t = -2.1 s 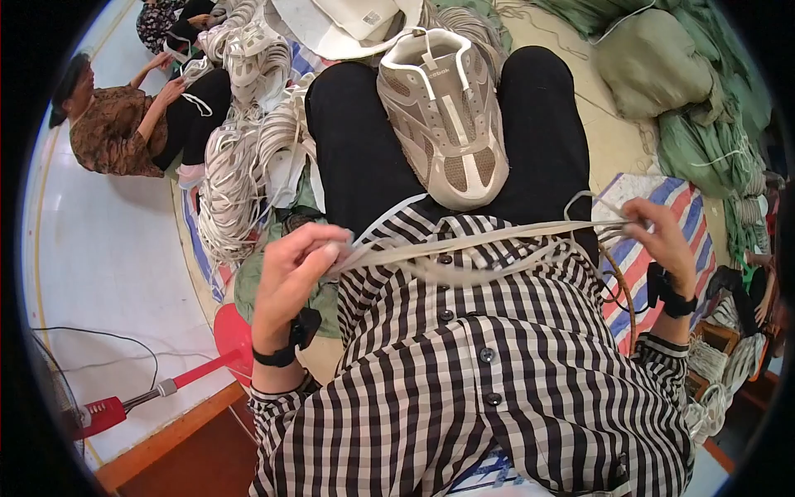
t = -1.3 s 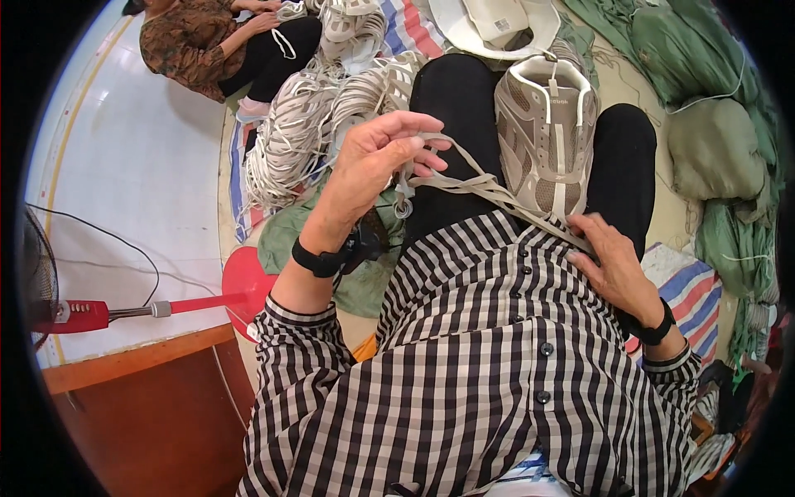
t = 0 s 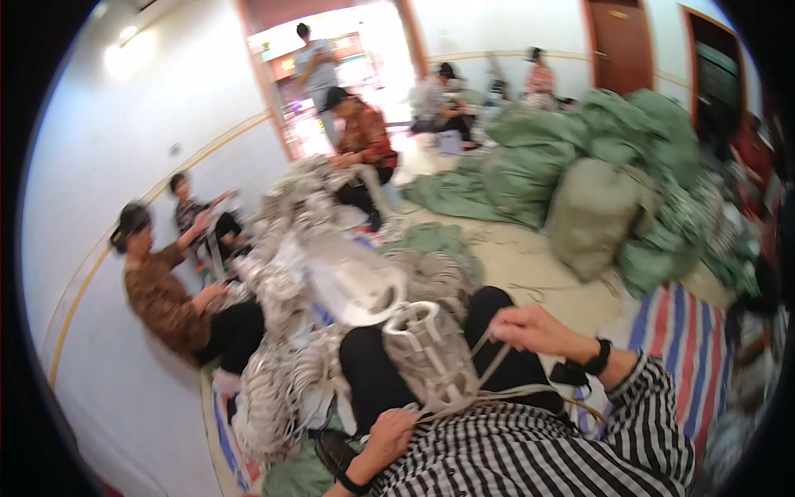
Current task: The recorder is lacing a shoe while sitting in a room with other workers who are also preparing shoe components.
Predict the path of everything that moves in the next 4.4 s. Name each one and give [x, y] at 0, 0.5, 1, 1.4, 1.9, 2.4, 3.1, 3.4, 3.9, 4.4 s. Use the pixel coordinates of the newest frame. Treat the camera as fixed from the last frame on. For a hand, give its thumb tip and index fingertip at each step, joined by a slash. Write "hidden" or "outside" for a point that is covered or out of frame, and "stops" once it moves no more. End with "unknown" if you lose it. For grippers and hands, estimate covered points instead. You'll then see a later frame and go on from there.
flat beige shoelace: [491, 360] [747, 173] [661, 270] [483, 370] [407, 327] [488, 355] stops
left hand: [412, 428]/[419, 415] [408, 421]/[416, 411] [431, 387]/[437, 359] [458, 381]/[469, 352] [247, 347]/[248, 337] [266, 379]/[283, 365] [436, 485]/[493, 464] [417, 472]/[463, 450] outside/[390, 489] unknown
right hand: [496, 332]/[496, 341] [755, 186]/[752, 185] [605, 276]/[601, 279] [483, 363]/[486, 365] [581, 290]/[579, 289] [589, 277]/[584, 273] [571, 313]/[567, 311] [568, 321]/[565, 322] [573, 322]/[568, 321] [571, 326]/[569, 325]

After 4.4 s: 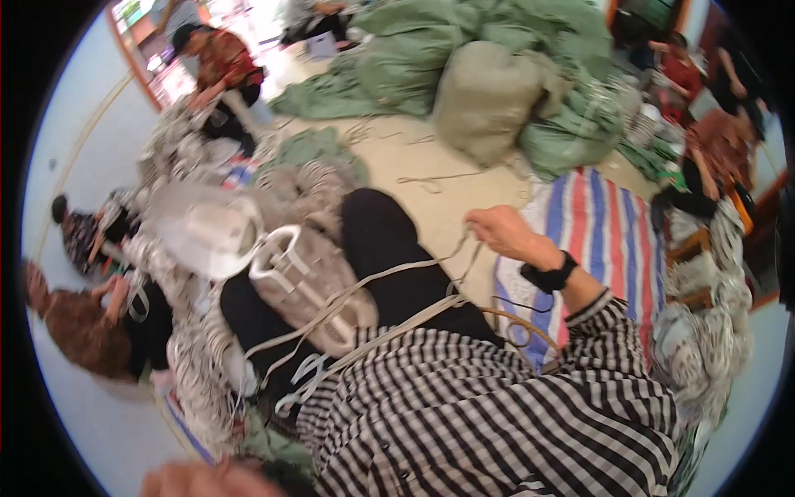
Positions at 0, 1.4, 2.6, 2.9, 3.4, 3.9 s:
flat beige shoelace: [385, 272] [407, 286] [327, 354] [292, 419] [360, 349] [331, 314]
right hand: [476, 225]/[472, 223] [401, 246]/[386, 228] [494, 160]/[485, 156] [547, 141]/[538, 140] [415, 207]/[409, 206] [345, 297]/[333, 296]

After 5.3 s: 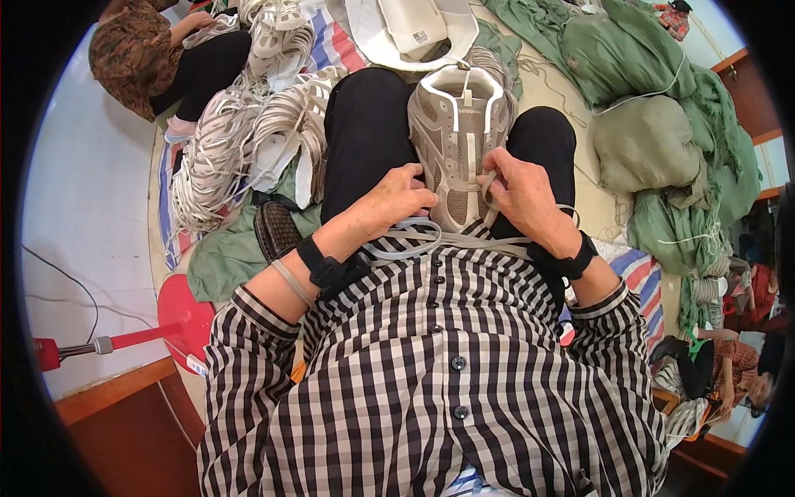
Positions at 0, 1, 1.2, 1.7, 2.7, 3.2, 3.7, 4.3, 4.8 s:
flat beige shoelace: [461, 185] [461, 187] [465, 187] [465, 193] [458, 191] [477, 188] [454, 181] stops
left hand: [439, 197]/[428, 174] [430, 203]/[425, 174] [443, 187]/[454, 172] [453, 181]/[449, 176] [217, 191]/[210, 187] [150, 210]/[142, 205] [273, 167]/[274, 153] [397, 195]/[402, 182] [351, 194]/[349, 188]
right hand: [494, 178]/[491, 172] [488, 183]/[485, 172] [494, 186]/[491, 178] [484, 187]/[483, 183] [589, 308]/[575, 306] [735, 220]/[730, 215] [567, 185]/[569, 171] [525, 202]/[534, 198] [545, 201]/[554, 197]

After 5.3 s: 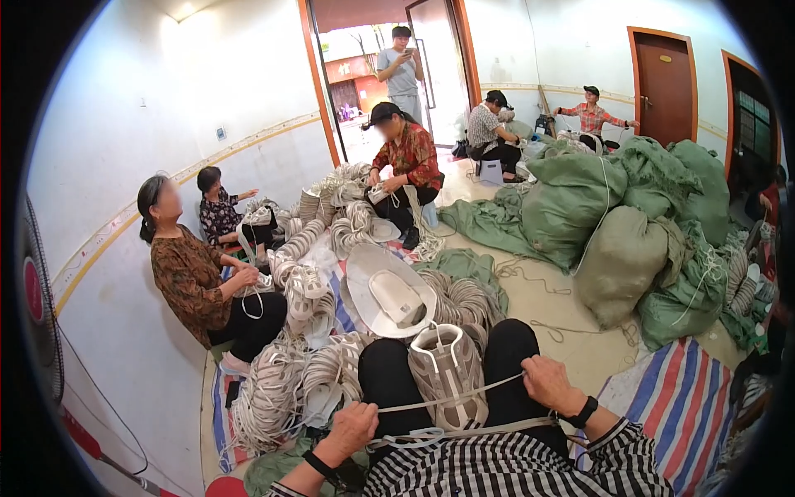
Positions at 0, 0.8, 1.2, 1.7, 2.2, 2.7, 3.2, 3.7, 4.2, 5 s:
left hand: [376, 418]/[373, 415] [277, 418]/[277, 414] [241, 430]/[242, 432] [199, 453]/[198, 453] [184, 477]/[183, 477] [182, 488]/[184, 492] [265, 426]/[266, 424] [430, 390]/[433, 387] [431, 403]/[435, 398] [441, 399]/[441, 396]
right hand: [527, 375]/[529, 370] [599, 344]/[597, 339] [655, 336]/[653, 334] [715, 336]/[714, 334] [742, 347]/[742, 342] [734, 325]/[734, 321] [489, 380]/[488, 378] [479, 383]/[479, 380] [476, 389]/[471, 385] [477, 387]/[469, 383]

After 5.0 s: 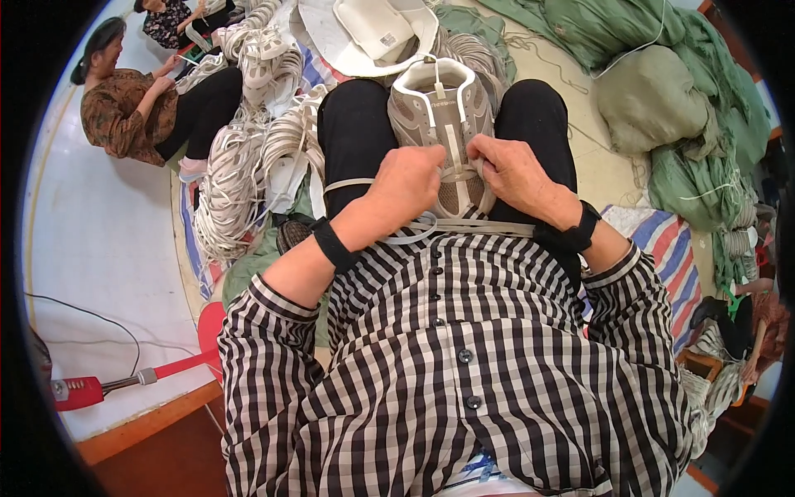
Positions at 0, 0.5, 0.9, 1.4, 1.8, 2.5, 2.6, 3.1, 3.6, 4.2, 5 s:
beige sneaker upper: [443, 135] [447, 136] [452, 133] [458, 130] [459, 129] [466, 127] [468, 127] [450, 143] [441, 143] [424, 141] [433, 139]
flat beige shoelace: [457, 173] [462, 174] [459, 178] [462, 181] [467, 180] [470, 186] [470, 185] [463, 187] [464, 180] [452, 175] [458, 174]
left hand: [435, 172]/[435, 167] [425, 175]/[435, 160] [446, 156]/[444, 144] [441, 172]/[435, 163] [446, 172]/[442, 168] [455, 168]/[449, 166] [454, 171]/[448, 170] [450, 172]/[441, 174] [445, 171]/[437, 167] [442, 155]/[430, 154] [437, 116]/[441, 122]
right hand: [487, 162]/[477, 154] [506, 159]/[494, 150] [479, 153]/[469, 141] [479, 164]/[477, 154] [490, 161]/[486, 158] [493, 160]/[486, 157] [495, 162]/[489, 155] [469, 164]/[476, 160] [444, 129]/[449, 131] [438, 120]/[442, 124] [453, 122]/[457, 118]

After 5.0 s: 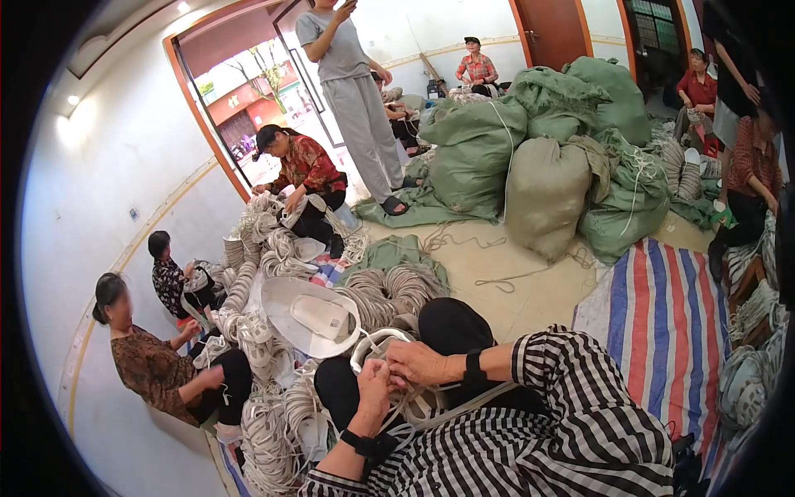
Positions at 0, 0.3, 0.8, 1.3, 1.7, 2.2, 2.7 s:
flat beige shoelace: [415, 393] [414, 388] [420, 388] [419, 388] [407, 387] [390, 383] [392, 377]
left hand: [384, 364]/[389, 366] [390, 363]/[394, 366] [397, 368]/[400, 370] [407, 378]/[410, 374] [388, 374]/[393, 366] [349, 305]/[359, 295] [373, 299]/[379, 290]
right hand: [391, 365]/[393, 361] [396, 362]/[400, 359] [397, 365]/[403, 364] [394, 361]/[398, 362] [401, 359]/[397, 361] [401, 381]/[396, 379] [385, 371]/[388, 383]

